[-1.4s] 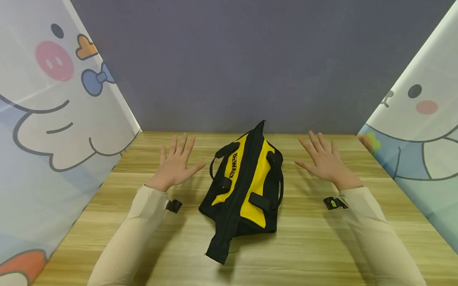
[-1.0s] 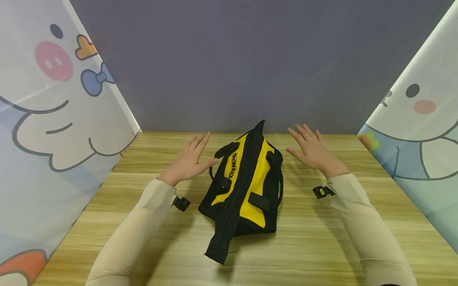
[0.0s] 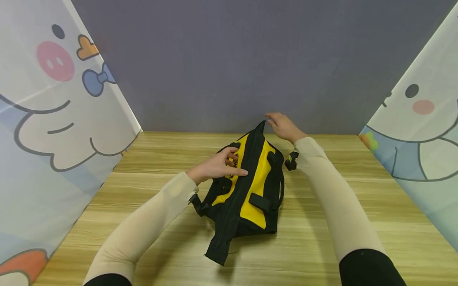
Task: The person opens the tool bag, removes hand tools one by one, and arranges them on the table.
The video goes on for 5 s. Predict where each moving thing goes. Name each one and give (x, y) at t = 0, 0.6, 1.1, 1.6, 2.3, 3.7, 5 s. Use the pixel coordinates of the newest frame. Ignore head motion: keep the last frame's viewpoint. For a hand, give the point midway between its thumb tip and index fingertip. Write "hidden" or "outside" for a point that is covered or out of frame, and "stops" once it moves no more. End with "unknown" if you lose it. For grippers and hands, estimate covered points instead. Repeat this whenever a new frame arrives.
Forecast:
left hand: (241, 160) (243, 173) (241, 174) (240, 174) (238, 171) stops
right hand: (268, 117) (267, 123) (266, 121) (268, 124) (264, 126) (257, 147) (249, 169)

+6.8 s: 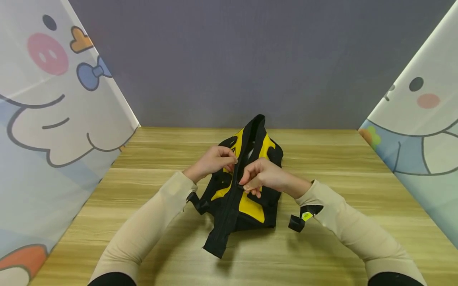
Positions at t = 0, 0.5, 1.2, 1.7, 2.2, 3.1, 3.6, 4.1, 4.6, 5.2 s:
left hand: (236, 164) (231, 159) (223, 157) (228, 177) (215, 181) (186, 188) (186, 186) (191, 181) stops
right hand: (242, 192) (234, 216) (221, 245) (251, 183) (258, 179) (282, 196) (280, 193) (272, 186) (253, 158) (231, 140)

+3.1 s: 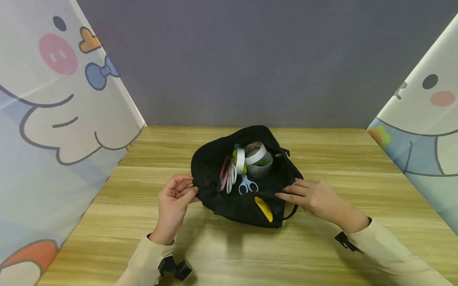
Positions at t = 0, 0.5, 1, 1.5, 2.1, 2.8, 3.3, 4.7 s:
white tape roll with yellow core: (239, 160) (239, 160) (239, 160) (239, 160) (239, 160) (238, 161) (237, 161) (253, 137)
right hand: (288, 196) (287, 193) (278, 185) (259, 157) (236, 139) (239, 153) (240, 152) (268, 124)

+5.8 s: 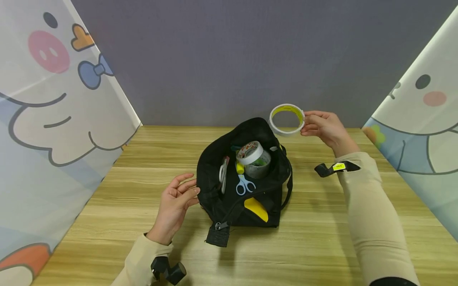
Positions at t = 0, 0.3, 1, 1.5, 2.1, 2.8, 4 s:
white tape roll with yellow core: (287, 120) (295, 117) (302, 124) (300, 135) (297, 142) stops
right hand: (305, 115) (314, 115) (317, 130) (312, 140) (310, 145) (310, 147) (296, 119)

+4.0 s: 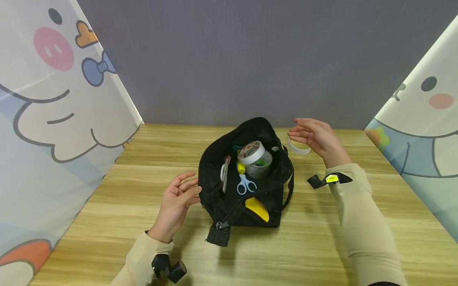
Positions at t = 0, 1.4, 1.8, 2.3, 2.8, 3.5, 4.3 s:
white tape roll with red-printed core: (251, 153) (251, 153) (251, 154) (248, 156) (246, 157) (240, 153) (257, 139)
right hand: (299, 119) (252, 134) (257, 139) (255, 150) (250, 149) (246, 142) (267, 131)

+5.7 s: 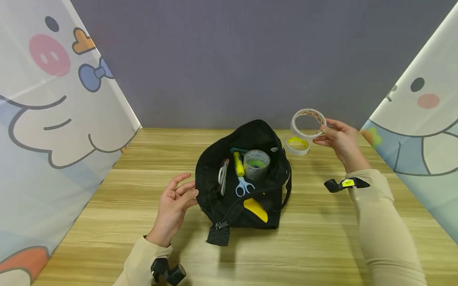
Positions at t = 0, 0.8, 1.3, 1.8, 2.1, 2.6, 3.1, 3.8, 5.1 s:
white tape roll with red-printed core: (308, 124) (321, 130) (324, 139) (325, 145) (323, 146) stops
right hand: (324, 122) (335, 132) (335, 143) (338, 148) (337, 148) (336, 148) (325, 132) (289, 115) (240, 156)

